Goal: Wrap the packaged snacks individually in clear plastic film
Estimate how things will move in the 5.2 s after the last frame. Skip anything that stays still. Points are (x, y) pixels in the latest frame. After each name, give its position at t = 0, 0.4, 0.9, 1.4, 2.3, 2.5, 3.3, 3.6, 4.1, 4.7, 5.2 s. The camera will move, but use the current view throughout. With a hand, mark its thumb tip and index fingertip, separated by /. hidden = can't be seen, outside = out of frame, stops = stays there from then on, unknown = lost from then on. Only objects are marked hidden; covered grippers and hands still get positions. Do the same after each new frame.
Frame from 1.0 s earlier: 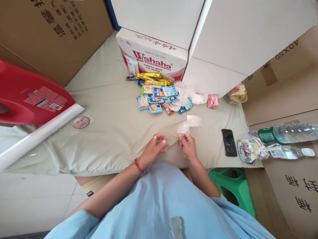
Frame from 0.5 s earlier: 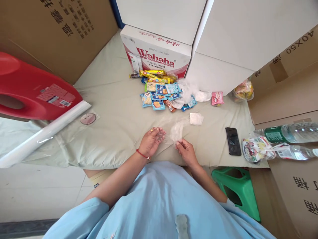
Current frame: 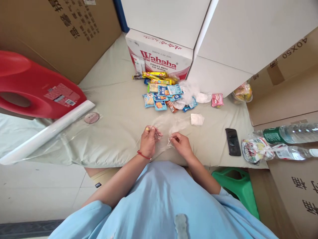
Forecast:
clear plastic film sheet: (166, 131) (153, 134) (155, 135) (150, 135) (161, 139) (156, 142) stops
green-edged cracker packet: (153, 88) (153, 88) (153, 88) (153, 88) (153, 88) (153, 88) (162, 101) (166, 107) (158, 136) (158, 135) (160, 137)
left hand: (156, 126)/(155, 130) (128, 124)/(130, 129) (134, 129)/(132, 131) (136, 129)/(136, 125) (150, 136)/(151, 126) (147, 137)/(148, 126) (147, 137)/(148, 126) (146, 136)/(148, 126) (146, 137)/(148, 127) (143, 138)/(146, 127) (143, 139)/(145, 128)
right hand: (171, 137)/(171, 137) (178, 137)/(179, 138) (182, 126)/(188, 118) (165, 131)/(166, 134) (177, 137)/(174, 131) (174, 125)/(173, 124) unknown

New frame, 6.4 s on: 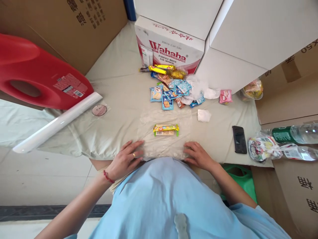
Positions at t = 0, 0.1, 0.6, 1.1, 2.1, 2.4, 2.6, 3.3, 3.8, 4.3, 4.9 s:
clear plastic film sheet: (166, 137) (165, 138) (168, 133) (164, 126) (166, 128) (162, 130) (162, 130) (169, 127) (168, 128) (156, 124) (152, 122)
green-edged cracker packet: (166, 133) (166, 133) (166, 133) (166, 133) (172, 132) (164, 131) (163, 132) (166, 128) (168, 129) (157, 125) (154, 123)
yellow snack bar: (166, 127) (166, 127) (166, 127) (166, 127) (172, 128) (166, 127) (164, 127) (167, 125) (169, 125) (159, 120) hidden
left hand: (140, 157)/(144, 154) (140, 152)/(142, 152) (147, 155)/(151, 136) (139, 119)/(135, 114) (165, 134)/(171, 127) (161, 134)/(166, 132) (145, 133)/(151, 130) (161, 132)/(164, 130) (165, 136)/(169, 127) (165, 137)/(168, 127) (166, 142)/(168, 133)
right hand: (186, 158)/(183, 153) (186, 154)/(184, 154) (187, 133)/(188, 135) (189, 123)/(189, 124) (169, 118)/(170, 119) (173, 135)/(164, 131) (171, 136)/(163, 133) (165, 137)/(160, 135) (182, 134)/(183, 133) (165, 122)/(165, 123) (149, 126)/(158, 120)

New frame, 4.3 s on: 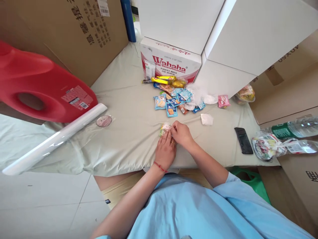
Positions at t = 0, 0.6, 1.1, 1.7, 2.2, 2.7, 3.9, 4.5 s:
clear plastic film sheet: (166, 129) (161, 128) (175, 129) (175, 140) (240, 112) hidden (228, 103) (228, 103)
clear plastic film sheet: (207, 119) (207, 119) (207, 119) (207, 119) (207, 119) (207, 119) (184, 140) (180, 141)
green-edged cracker packet: (164, 131) (161, 129) (175, 130) (175, 142) (240, 113) hidden (229, 104) (229, 104)
left hand: (173, 143)/(175, 133) (173, 149)/(174, 139) (174, 159)/(178, 158) (173, 139)/(169, 138) (153, 141)/(151, 138) (151, 148)/(154, 145) (174, 143)/(174, 143) (172, 145)/(171, 147)
right hand: (172, 128)/(172, 129) (156, 133)/(165, 127) (165, 138)/(162, 133) (180, 151)/(180, 140) (237, 117)/(241, 115) unknown

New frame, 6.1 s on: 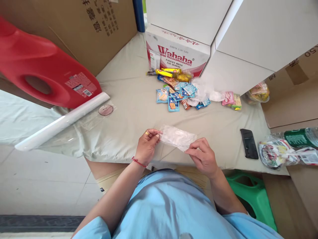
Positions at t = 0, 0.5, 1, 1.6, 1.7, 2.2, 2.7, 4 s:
clear plastic film sheet: (177, 138) (176, 142) (200, 143) (202, 142) (204, 142) (188, 129) (180, 138) (177, 136)
left hand: (161, 134)/(157, 132) (171, 143)/(166, 147) (174, 141)/(171, 140) (203, 132)/(196, 129) (201, 133)/(197, 132) (175, 116)/(174, 120) (162, 123)/(167, 128) (170, 122)/(171, 115)
right hand: (191, 151)/(183, 153) (170, 164)/(163, 166) (173, 147)/(169, 146) (172, 153)/(167, 145) (172, 152)/(168, 147) (186, 151)/(182, 152) (174, 120)/(175, 114) (199, 154)/(192, 154)

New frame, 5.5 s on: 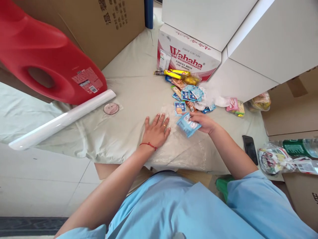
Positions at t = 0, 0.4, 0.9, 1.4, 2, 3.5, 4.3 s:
clear plastic film sheet: (180, 143) (180, 143) (180, 143) (180, 139) (180, 129) (181, 133) (185, 136)
light blue cracker packet: (188, 124) (183, 127) (178, 131) (181, 135) stops
left hand: (170, 128)/(169, 119) (170, 128)/(169, 118) (168, 127)/(168, 117) (152, 160)/(156, 158) (163, 110)/(163, 107) (168, 122)/(159, 117) (186, 148)/(189, 135)
right hand: (188, 119)/(184, 119) (185, 127)/(186, 118) (182, 138)/(177, 126) (199, 166)/(196, 162) (203, 128)/(200, 128) (183, 142)/(173, 135) (199, 142)/(200, 139)

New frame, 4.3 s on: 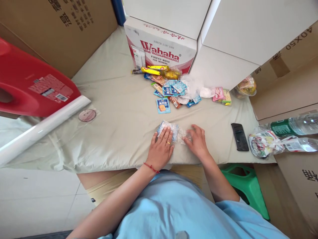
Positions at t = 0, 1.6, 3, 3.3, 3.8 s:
clear plastic film sheet: (171, 132) (221, 105) (225, 107) stops
clear plastic film sheet: (207, 92) (207, 92) (175, 143) (183, 138) (182, 148)
light blue cracker packet: (167, 131) (221, 105) (225, 107) stops
left hand: (172, 144)/(174, 131) (142, 144)/(144, 138) (165, 135)/(167, 135) (165, 137)/(162, 140) (177, 146)/(174, 148)
right hand: (186, 136)/(187, 133) (226, 106)/(226, 105) (188, 139)/(186, 140) (195, 138)/(193, 137) (191, 138)/(191, 138)

